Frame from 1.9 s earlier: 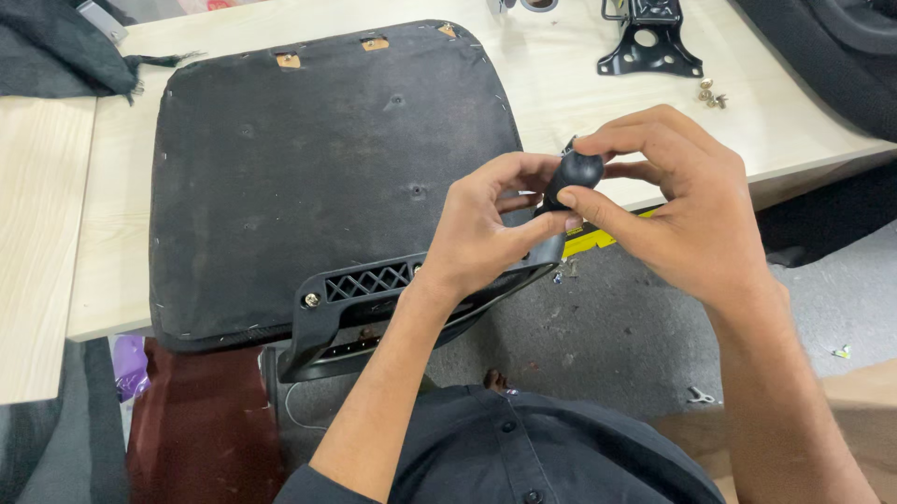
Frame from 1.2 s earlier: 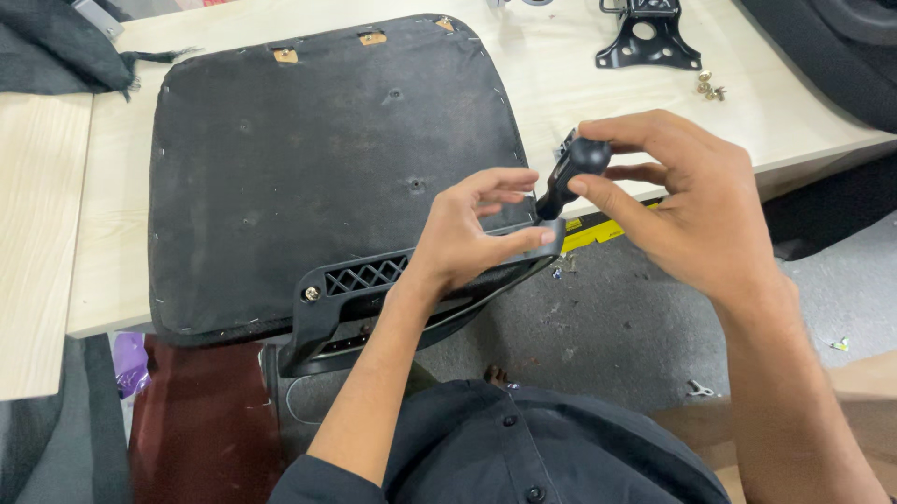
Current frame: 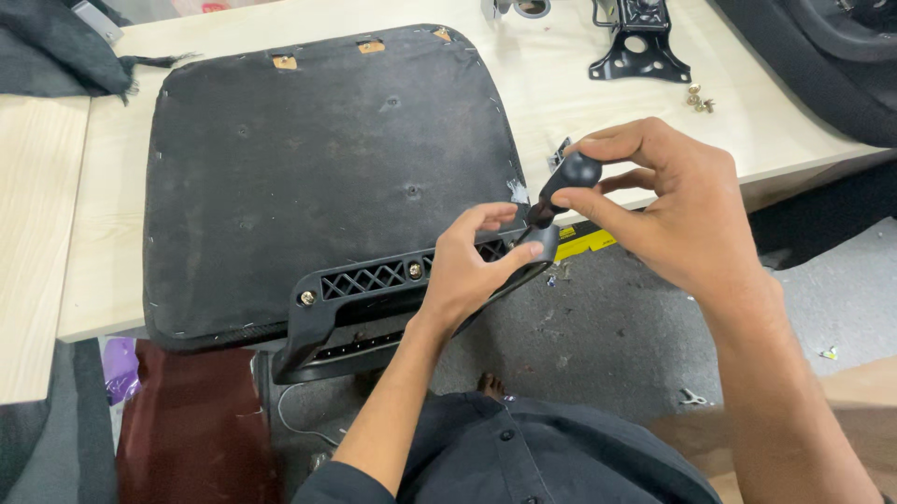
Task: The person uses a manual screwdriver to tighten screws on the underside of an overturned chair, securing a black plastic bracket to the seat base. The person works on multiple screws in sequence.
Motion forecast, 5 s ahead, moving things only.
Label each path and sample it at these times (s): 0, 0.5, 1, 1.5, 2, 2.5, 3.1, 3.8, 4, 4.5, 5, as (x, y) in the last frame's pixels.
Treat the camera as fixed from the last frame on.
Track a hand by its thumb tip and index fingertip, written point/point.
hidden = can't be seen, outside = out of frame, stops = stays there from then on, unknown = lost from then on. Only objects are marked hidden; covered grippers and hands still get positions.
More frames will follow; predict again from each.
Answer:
left hand: (542, 249)/(518, 208) (579, 222)/(565, 175) (574, 216)/(564, 167) (573, 221)/(559, 168) (569, 216)/(556, 169) (570, 219)/(562, 167) (571, 222)/(558, 168) (571, 222)/(562, 170) (569, 218)/(563, 166) stops
right hand: (563, 195)/(585, 152) (582, 200)/(575, 156) (578, 203)/(571, 153) (580, 201)/(574, 156) (583, 199)/(578, 154) (572, 202)/(566, 150) (563, 190)/(572, 146) (567, 193)/(576, 147) (576, 203)/(565, 149) (571, 205)/(572, 152) (560, 202)/(569, 152)

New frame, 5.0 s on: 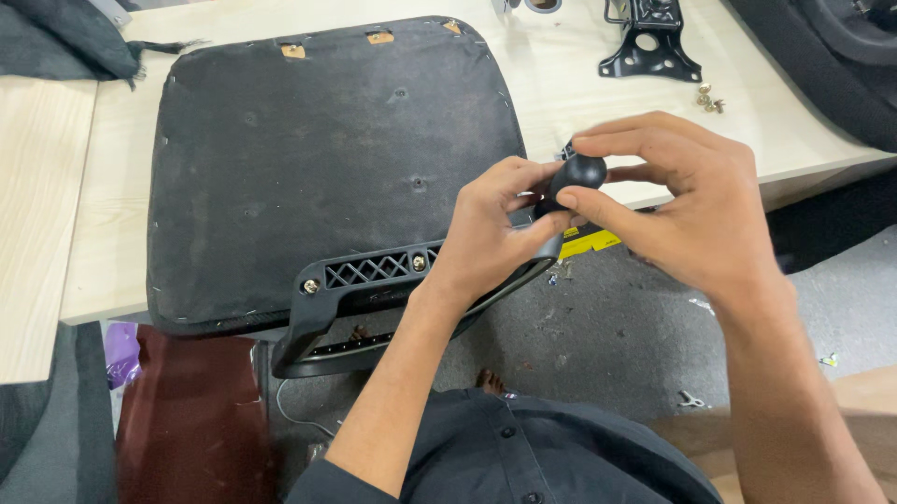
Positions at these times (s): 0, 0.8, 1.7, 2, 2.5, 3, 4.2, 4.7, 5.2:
black-handled screwdriver: (568, 185) (579, 174) (576, 174) (565, 178) (562, 181) (549, 194) (565, 185) stops
left hand: (572, 218)/(570, 163) (515, 239)/(527, 221) (524, 236)/(528, 231) (524, 239)/(528, 231) (530, 272)/(518, 220) (534, 274)/(518, 227) (533, 270)/(521, 238) (534, 272)/(521, 240) (534, 274)/(521, 227)
right hand: (572, 199)/(584, 149) (594, 178)/(608, 118) (567, 166)/(598, 115) (582, 170)/(584, 120) (577, 188)/(575, 124) (541, 200)/(565, 163) (606, 180)/(587, 134) (592, 178)/(583, 131) (568, 194)/(597, 151)

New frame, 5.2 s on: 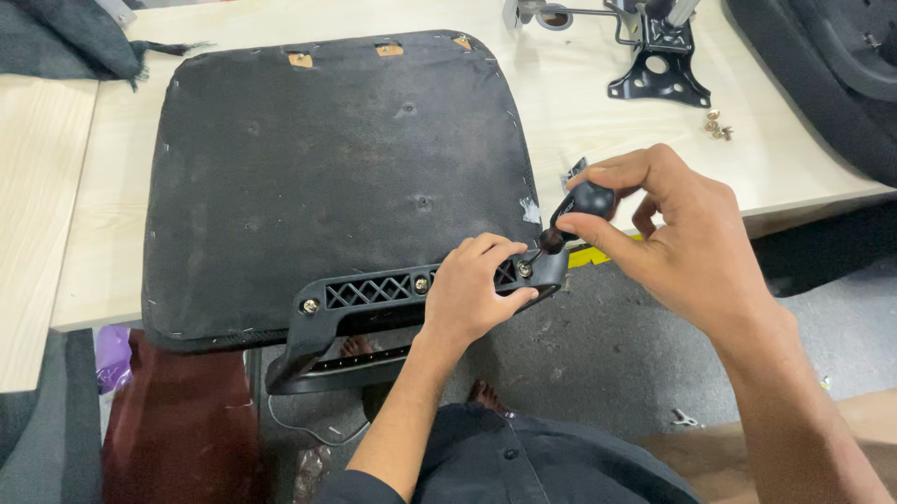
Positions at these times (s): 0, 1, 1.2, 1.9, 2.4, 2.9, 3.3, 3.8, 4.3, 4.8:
black-handled screwdriver: (569, 218) (568, 219) (559, 224) (555, 222) (561, 217) (566, 218) (555, 227) (562, 230) (562, 232) (592, 225)
left hand: (533, 296)/(521, 250) (532, 283)/(523, 265) (529, 276)/(523, 265) (537, 298)/(513, 254) (530, 274)/(523, 262) (532, 274)/(522, 262) (532, 275)/(522, 265) (528, 305)/(517, 254) (531, 285)/(517, 253) (534, 286)/(531, 263)
right hand: (571, 225)/(602, 185) (583, 218)/(597, 170) (573, 233)/(564, 179) (572, 229)/(562, 175) (580, 219)/(585, 171) (580, 222)/(582, 166) (562, 242)/(550, 176) (571, 244)/(570, 188) (563, 248)/(574, 190) (603, 225)/(631, 167)

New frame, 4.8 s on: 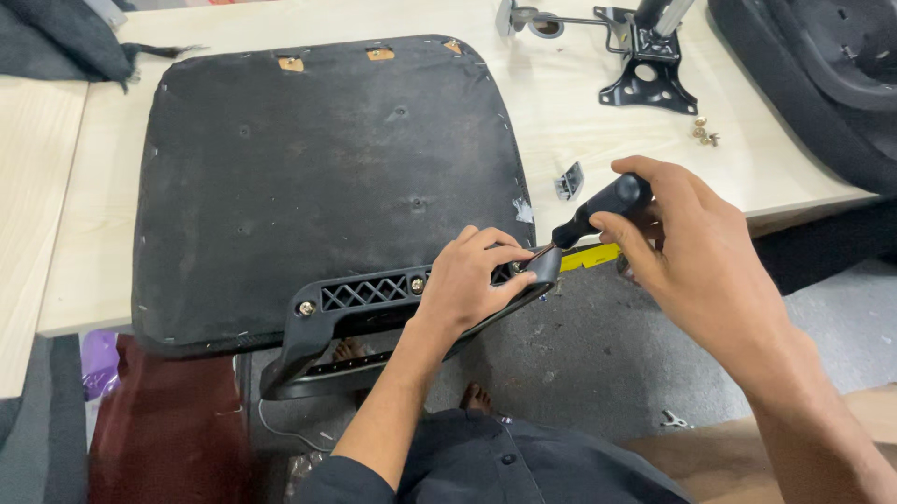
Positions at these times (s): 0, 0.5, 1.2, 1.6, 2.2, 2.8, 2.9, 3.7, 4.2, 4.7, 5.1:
black-handled screwdriver: (587, 218) (504, 206) (415, 226) (374, 237) (403, 223) (406, 228) (407, 230) (418, 223) (423, 227) (425, 225) (432, 224)
left hand: (529, 281)/(526, 259) (444, 281)/(419, 245) (411, 280)/(401, 269) (411, 278)/(404, 270) (437, 267)/(408, 230) (431, 250)/(410, 211) (433, 254)/(412, 209) (438, 251)/(423, 201) (442, 255)/(424, 203) (450, 262)/(427, 211) (451, 263)/(427, 202)
right hand: (597, 218)/(624, 161) (533, 205)/(539, 146) (426, 223)/(427, 169) (392, 229)/(367, 182) (392, 230)/(389, 176) (413, 250)/(396, 185) (418, 237)/(396, 187) (436, 239)/(409, 181) (429, 234)/(410, 187) (426, 229)/(424, 184) (441, 232)/(424, 188)

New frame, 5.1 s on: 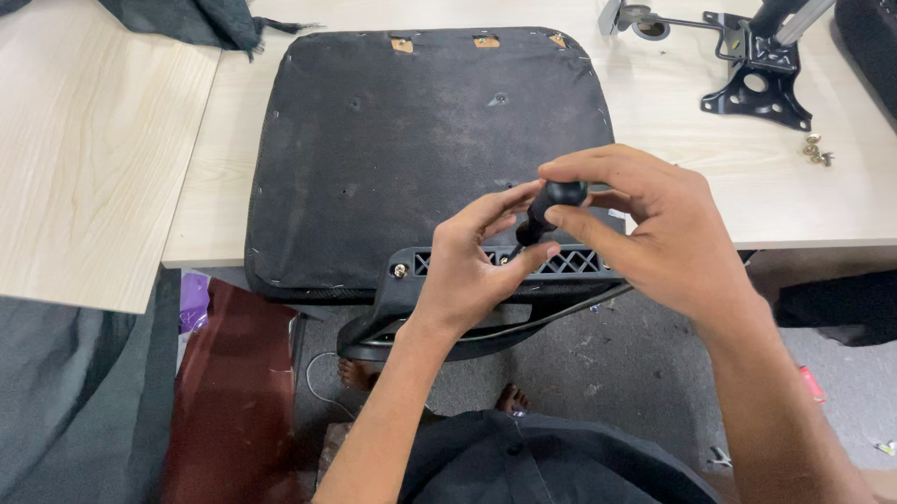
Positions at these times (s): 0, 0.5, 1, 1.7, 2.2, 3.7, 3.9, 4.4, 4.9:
black-handled screwdriver: (542, 211) (546, 203) (544, 209) (544, 206) (536, 209) (525, 204) (527, 203) (522, 202) (542, 208)
left hand: (552, 253)/(537, 190) (547, 253)/(533, 208) (511, 273)/(504, 262) (544, 261)/(519, 209) (547, 252)/(536, 193) (506, 253)/(509, 239) (507, 257)/(511, 239) (514, 293)/(502, 241) (515, 284)/(503, 243)
right hand: (555, 219)/(546, 174) (553, 207)/(557, 152) (552, 216)/(566, 163) (554, 215)/(567, 161) (549, 218)/(555, 171) (546, 200)/(531, 157) (553, 196)/(539, 160) (550, 199)/(533, 141) (537, 198)/(578, 170)

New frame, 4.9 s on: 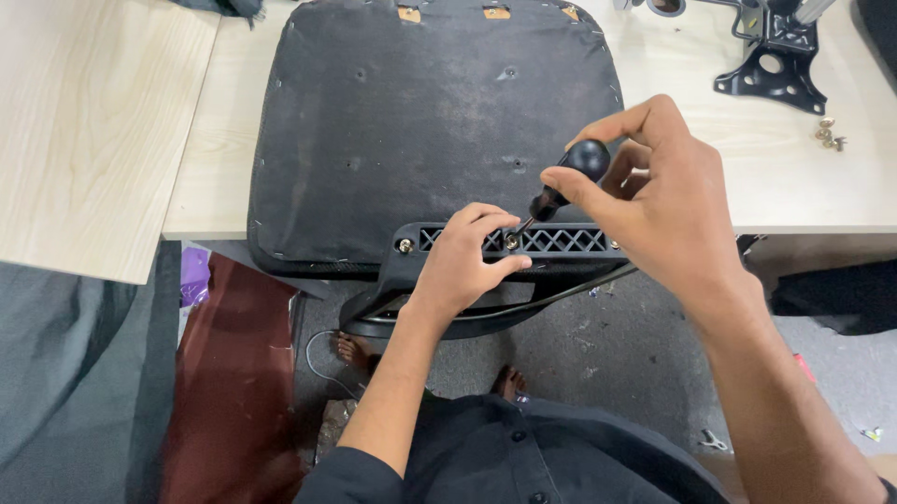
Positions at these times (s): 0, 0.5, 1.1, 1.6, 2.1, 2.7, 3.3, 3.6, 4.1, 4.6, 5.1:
black-handled screwdriver: (561, 186) (549, 190) (548, 183) (538, 181) (555, 177) (551, 183) (536, 184) (550, 179) (537, 181) (540, 178) (545, 183)
right hand: (556, 175)/(601, 147) (541, 179)/(579, 145) (545, 176)/(566, 134) (541, 177)/(558, 133) (555, 166)/(584, 126) (546, 172)/(574, 133) (535, 184)/(553, 147) (545, 164)/(571, 130) (537, 171)/(550, 129) (562, 170)/(546, 124) (546, 175)/(564, 133)

